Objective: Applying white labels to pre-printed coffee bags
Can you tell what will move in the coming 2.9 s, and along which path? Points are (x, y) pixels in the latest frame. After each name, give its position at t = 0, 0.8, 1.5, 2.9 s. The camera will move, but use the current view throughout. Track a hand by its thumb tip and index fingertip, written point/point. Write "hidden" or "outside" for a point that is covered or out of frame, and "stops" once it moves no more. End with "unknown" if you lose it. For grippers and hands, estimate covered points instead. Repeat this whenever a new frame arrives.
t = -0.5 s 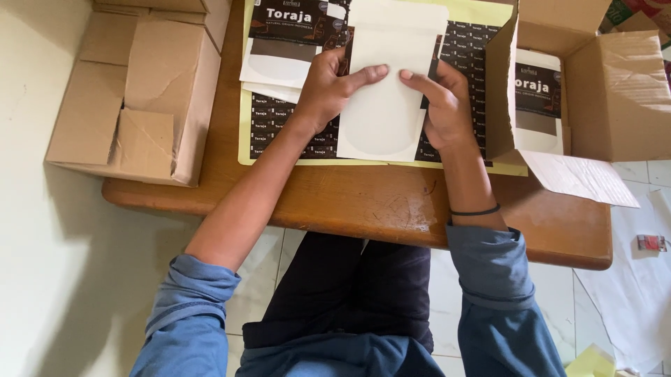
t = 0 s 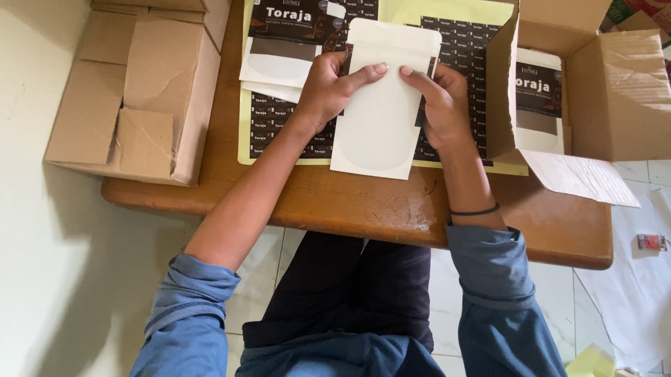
white coffee pouch with dark label: (383, 99) (378, 123) (378, 128) (395, 102)
left hand: (384, 69)/(381, 68) (383, 67)/(375, 78) (387, 76)/(372, 78) (355, 45)/(357, 36)
right hand: (400, 73)/(400, 69) (395, 76)/(397, 78) (394, 79)/(405, 61) (449, 46)/(430, 66)

